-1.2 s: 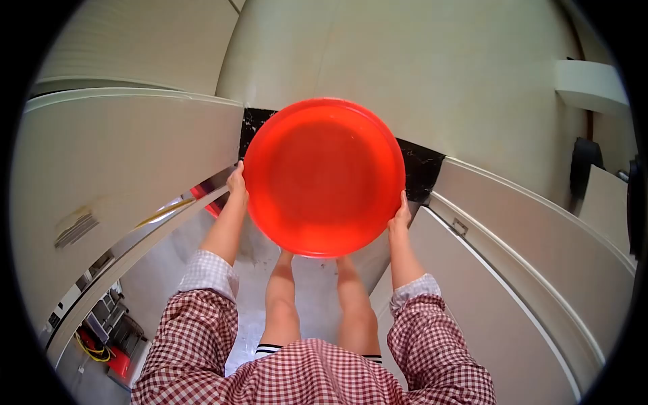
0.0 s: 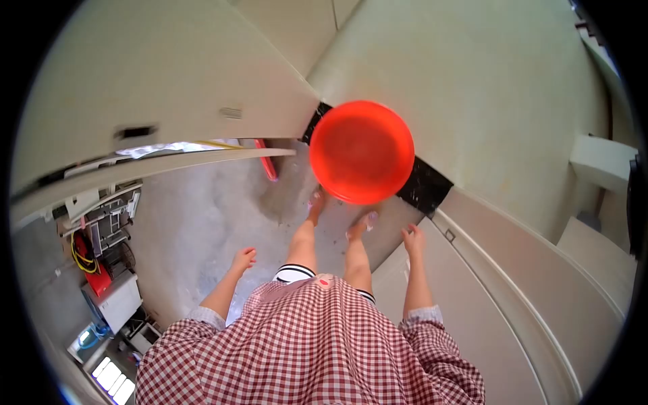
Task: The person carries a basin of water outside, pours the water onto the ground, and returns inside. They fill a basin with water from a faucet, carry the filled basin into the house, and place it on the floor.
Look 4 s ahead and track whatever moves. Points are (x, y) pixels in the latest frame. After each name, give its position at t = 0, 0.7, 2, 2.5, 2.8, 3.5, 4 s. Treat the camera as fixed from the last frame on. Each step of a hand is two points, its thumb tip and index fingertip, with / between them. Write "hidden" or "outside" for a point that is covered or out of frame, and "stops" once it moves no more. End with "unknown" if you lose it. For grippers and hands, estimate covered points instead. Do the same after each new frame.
left hand: (255, 253)/(255, 250) (221, 232)/(224, 223) unknown
right hand: (404, 230)/(411, 226) (404, 311)/(408, 309) (584, 131)/(583, 131) (589, 164)/(586, 171) (586, 130)/(583, 136) unknown

